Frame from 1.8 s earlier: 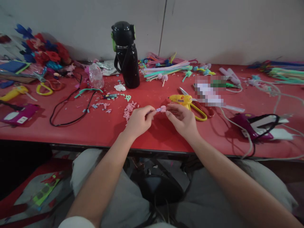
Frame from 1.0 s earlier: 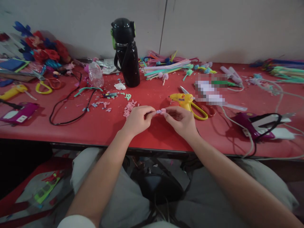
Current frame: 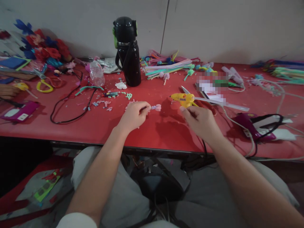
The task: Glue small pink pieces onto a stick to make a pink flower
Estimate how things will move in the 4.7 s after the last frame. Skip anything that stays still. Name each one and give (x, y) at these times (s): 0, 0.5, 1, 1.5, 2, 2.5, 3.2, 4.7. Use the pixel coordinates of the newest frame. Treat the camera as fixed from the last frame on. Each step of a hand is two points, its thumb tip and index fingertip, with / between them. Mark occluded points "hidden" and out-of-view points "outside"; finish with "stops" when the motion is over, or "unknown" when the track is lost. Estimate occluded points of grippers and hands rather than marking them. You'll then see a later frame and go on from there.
pink flower on a stick: (156, 108) (156, 108) (149, 103) (148, 105) (148, 105) (148, 105) (142, 99) (161, 119)
yellow hot glue gun: (185, 99) (183, 99) (177, 109) (176, 110) (175, 111) (175, 111) hidden (184, 97)
left hand: (149, 109)/(150, 114) (151, 107)/(149, 108) (146, 101)/(145, 103) (146, 100)/(145, 105) (147, 100)/(145, 106) (146, 100)/(144, 105) (139, 93)/(137, 100) (164, 115)/(161, 122)
right hand: (181, 109)/(188, 120) (176, 108)/(183, 110) (168, 114)/(171, 121) (168, 115)/(172, 122) (167, 116)/(172, 122) (167, 116)/(169, 119) unknown

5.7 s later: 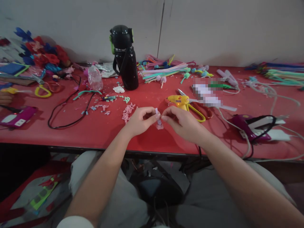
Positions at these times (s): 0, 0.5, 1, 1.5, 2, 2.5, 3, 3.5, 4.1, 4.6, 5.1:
pink flower on a stick: (159, 122) (160, 123) (158, 114) (160, 113) (159, 113) (159, 111) (160, 112) (159, 112) (158, 112) (158, 114) (146, 108)
small pink piece: (161, 117) (164, 116) (167, 112) (165, 114) (165, 114) hidden hidden hidden hidden hidden hidden
left hand: (166, 115)/(159, 123) (166, 116)/(160, 123) (159, 106)/(156, 114) (161, 108)/(158, 113) (161, 108)/(158, 113) (156, 105)/(155, 109) (157, 105)/(156, 111) (157, 105)/(156, 111) (156, 105)/(154, 110) (155, 106)/(157, 109) (144, 98)/(145, 106)
right hand: (163, 116)/(165, 120) (162, 116)/(166, 122) (167, 111)/(171, 119) (166, 112)/(169, 120) (164, 112)/(170, 122) (167, 111)/(173, 120) (168, 116)/(165, 119) (167, 118)/(164, 120) (169, 116)/(168, 119) (168, 116)/(165, 116) (182, 115)/(189, 123)

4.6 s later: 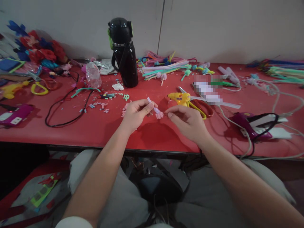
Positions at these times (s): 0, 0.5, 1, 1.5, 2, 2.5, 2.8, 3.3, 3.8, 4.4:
pink flower on a stick: (158, 112) (146, 105) (142, 103) (141, 104) (144, 105) (145, 105) (145, 105) (143, 104) (131, 98) (128, 98)
yellow hot glue gun: (181, 98) (181, 98) (179, 98) (178, 107) (171, 113) (171, 113) (171, 112) (170, 113) (179, 102) (179, 101)
left hand: (156, 103)/(157, 107) (144, 96)/(145, 103) (138, 96)/(139, 100) (139, 94)/(140, 101) (142, 97)/(144, 103) (144, 97)/(144, 103) (144, 96)/(144, 103) (141, 95)/(142, 101) (127, 86)/(128, 94) (125, 86)/(126, 94)
right hand: (169, 114)/(166, 114) (183, 113)/(190, 121) (172, 105)/(175, 104) (167, 111)/(169, 115) (162, 117)/(166, 122) (162, 117)/(167, 123) (162, 117)/(163, 119) (162, 118)/(160, 117) (171, 109)/(178, 108) (166, 130)/(170, 134)

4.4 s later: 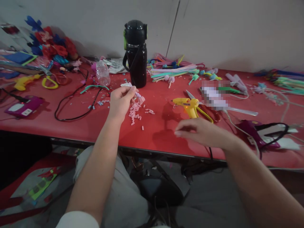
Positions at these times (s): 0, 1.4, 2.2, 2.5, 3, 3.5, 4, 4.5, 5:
pink flower on a stick: (139, 97) (159, 109) (168, 116) (168, 117) (168, 117) (168, 115) (172, 110) (178, 104) (178, 108)
small pink piece: hidden (170, 122) (175, 115) (172, 117) (173, 117) (172, 119) hidden hidden hidden
left hand: (136, 85)/(137, 93) (158, 98)/(157, 104) (169, 106)/(166, 112) (170, 108)/(167, 114) (170, 108)/(168, 113) (170, 106)/(168, 111) (167, 105)/(167, 107) (170, 111)/(166, 108) (176, 118)/(171, 109)
right hand: (174, 131)/(178, 136) (173, 123)/(172, 125) (179, 115)/(176, 116) (177, 116)/(175, 120) (178, 116)/(175, 119) (177, 121)/(172, 122) (183, 117)/(182, 116) (172, 116)/(169, 112) (174, 115)/(173, 114)

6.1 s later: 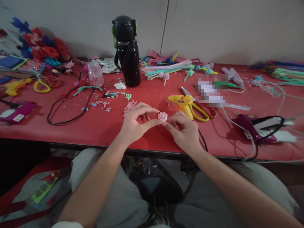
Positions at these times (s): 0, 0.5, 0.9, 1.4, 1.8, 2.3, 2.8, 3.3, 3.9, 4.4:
left hand: (164, 122)/(161, 114) (164, 125)/(158, 113) (164, 122)/(157, 116) (166, 127)/(156, 119) (164, 124)/(159, 117) (164, 126)/(160, 116) (163, 125)/(159, 117) (161, 120)/(159, 118) stops
right hand: (164, 121)/(165, 123) (164, 120)/(166, 123) (163, 123)/(166, 127) (165, 123)/(169, 125) (163, 124)/(168, 126) (164, 123)/(168, 126) (167, 123)/(172, 126) (167, 123)/(171, 126) stops

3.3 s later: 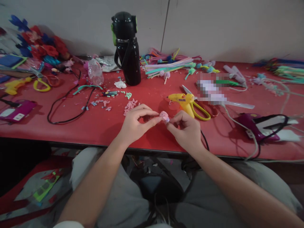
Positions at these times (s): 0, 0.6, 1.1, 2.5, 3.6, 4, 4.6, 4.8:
left hand: (162, 119)/(160, 117) (163, 120)/(161, 118) (163, 120)/(161, 118) (159, 118)/(158, 118) (166, 130)/(163, 115) stops
right hand: (168, 122)/(172, 125) (166, 121)/(171, 124) (165, 122)/(171, 125) (169, 122)/(172, 125) (161, 125)/(163, 124) stops

